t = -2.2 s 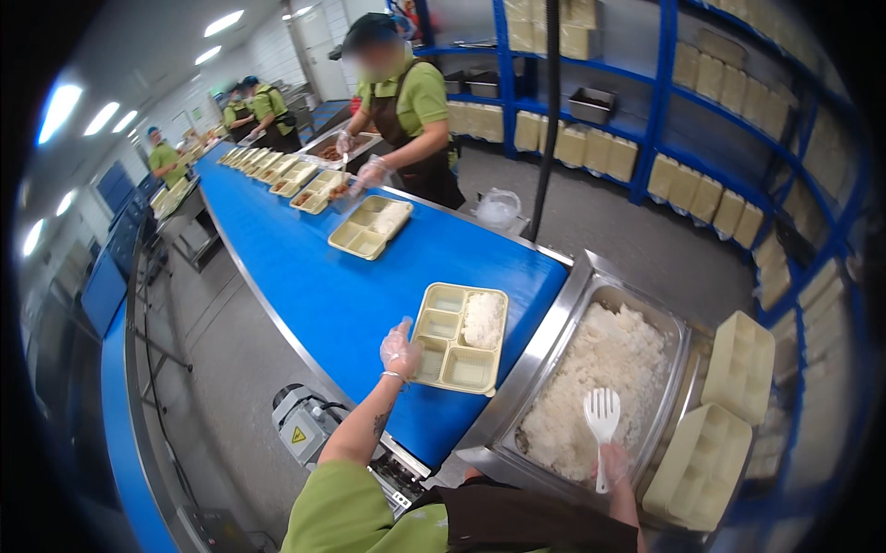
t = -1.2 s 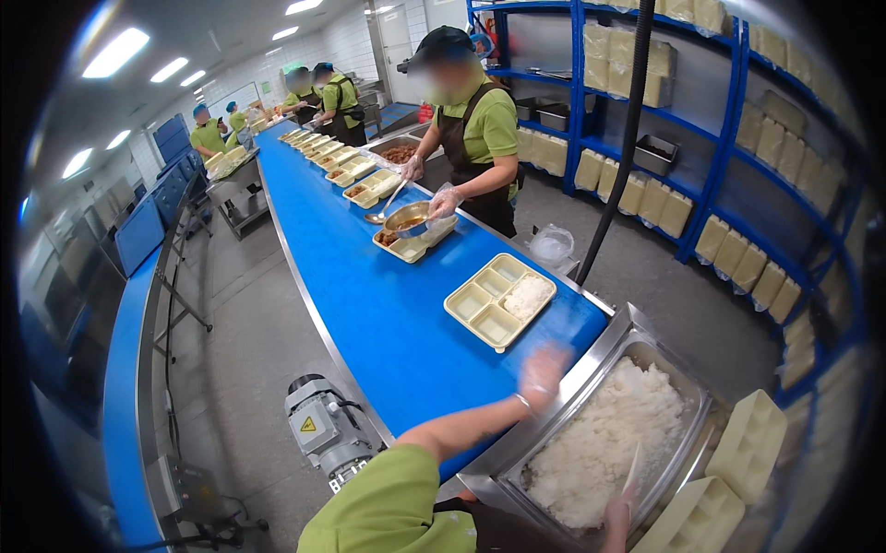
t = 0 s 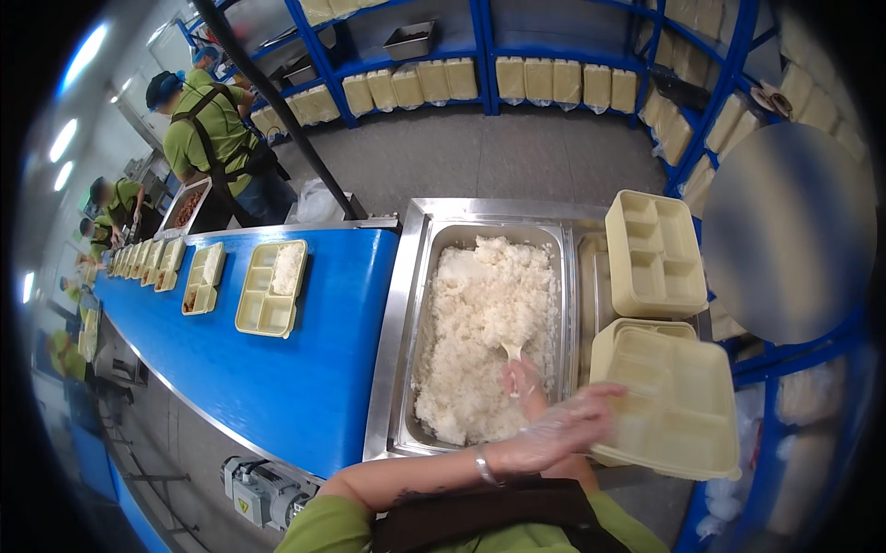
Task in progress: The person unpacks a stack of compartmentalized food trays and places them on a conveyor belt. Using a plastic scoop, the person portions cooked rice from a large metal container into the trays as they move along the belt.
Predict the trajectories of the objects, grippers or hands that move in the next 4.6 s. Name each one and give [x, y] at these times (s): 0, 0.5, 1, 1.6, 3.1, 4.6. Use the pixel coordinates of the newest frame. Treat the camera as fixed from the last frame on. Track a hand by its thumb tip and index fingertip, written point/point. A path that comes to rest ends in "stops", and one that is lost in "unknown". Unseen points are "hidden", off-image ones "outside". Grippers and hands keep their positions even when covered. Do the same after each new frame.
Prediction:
white plastic rice scoop: [511, 343] [511, 339] [485, 330] [467, 359] [473, 395] [503, 367]
beige compartment food tray: [667, 404] [371, 353] [440, 364] [423, 378] [315, 303] [267, 291]
left hand: [604, 437]/[614, 426] [341, 403]/[352, 369] [415, 393]/[418, 353] [393, 410]/[406, 369] [331, 362]/[324, 351] [552, 456]/[574, 438]
right hand: [512, 362]/[506, 362] [509, 371]/[507, 352] [507, 374]/[507, 341] [489, 399]/[484, 390] [470, 404]/[470, 407] [507, 380]/[521, 401]

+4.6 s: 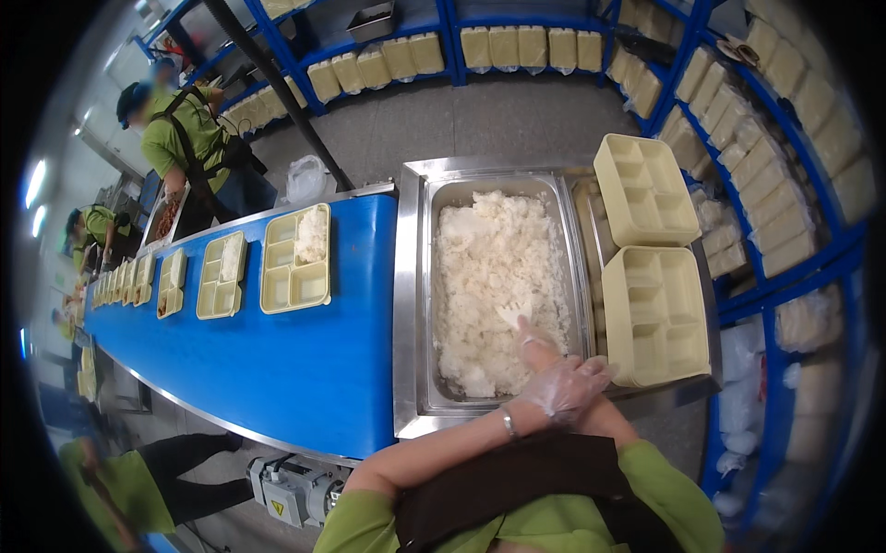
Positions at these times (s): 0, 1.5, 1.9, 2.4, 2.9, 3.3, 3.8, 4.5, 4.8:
white plastic rice scoop: [515, 318] [490, 319] [513, 296] [516, 271] [491, 305] [486, 289] [535, 308] [544, 353] [520, 330]
beige compartment food tray: [660, 314] [383, 289] [409, 343] [473, 316] [437, 334] [420, 338] [323, 377] [324, 271] [318, 252]
left hand: [588, 392]/[606, 371] [358, 376]/[354, 332] [393, 376]/[382, 339] [452, 345]/[442, 308] [414, 368]/[411, 323] [399, 369]/[397, 329] [319, 406]/[300, 391] [351, 328]/[343, 319] [357, 338]/[336, 305]
right hand: [522, 330]/[537, 351] [494, 326]/[490, 331] [519, 318]/[514, 318] [539, 309]/[536, 282] [524, 337]/[514, 325] [520, 327]/[510, 317] [548, 336]/[545, 321] [559, 366]/[551, 364] [524, 343]/[520, 341]

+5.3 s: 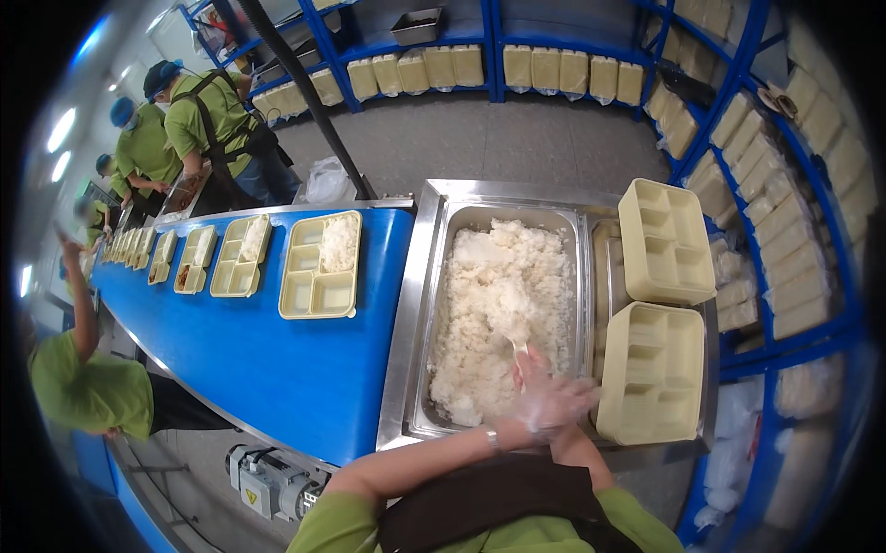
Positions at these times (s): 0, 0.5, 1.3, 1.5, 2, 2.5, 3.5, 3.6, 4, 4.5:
white plastic rice scoop: [516, 333] [506, 354] [506, 332] [512, 331] [507, 309] [498, 336] [473, 346] [480, 346] [479, 331] [473, 343]
beige compartment food tray: [656, 373] [659, 370] [363, 324] [368, 359] [471, 338] [455, 349] [432, 360] [436, 359] [439, 361] [423, 369]
left hand: [574, 409]/[596, 389] [612, 441]/[607, 434] [334, 400]/[339, 365] [338, 408]/[340, 375] [459, 362]/[447, 327] [425, 379]/[429, 336] [412, 391]/[410, 354] [416, 390]/[414, 353] [411, 394]/[416, 354] [388, 396]/[401, 370]
right hand: [520, 353]/[515, 348] [515, 379]/[529, 382] [510, 340]/[505, 343] [516, 348]/[511, 347] [521, 346]/[522, 318] [522, 373]/[514, 356] [510, 388]/[503, 357] [511, 386]/[505, 355] [504, 366]/[497, 362] [505, 374]/[496, 370]

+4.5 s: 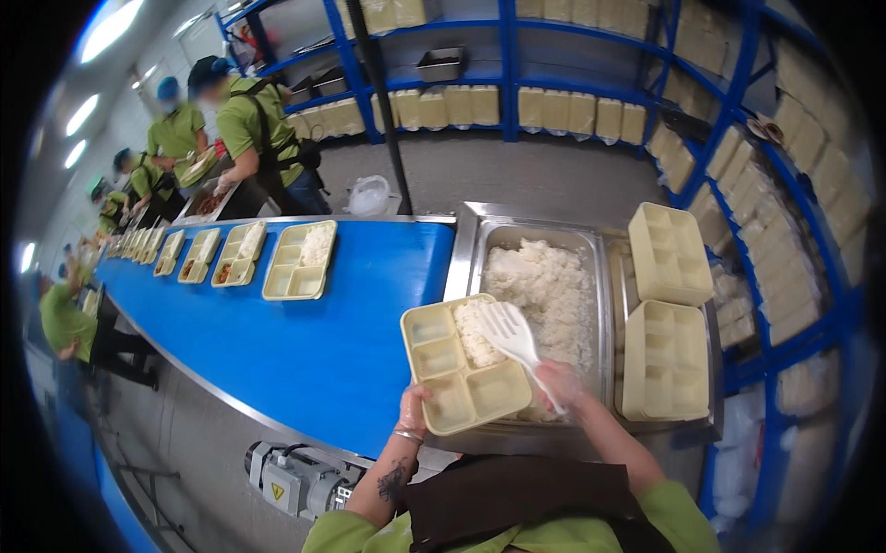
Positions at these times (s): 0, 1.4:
white plastic rice scoop: [512, 340] [500, 386]
beige compartment food tray: [465, 364] [371, 271]
left hand: [427, 393]/[439, 369] [392, 341]/[380, 310]
right hand: [543, 367]/[532, 366] [504, 398]/[510, 408]

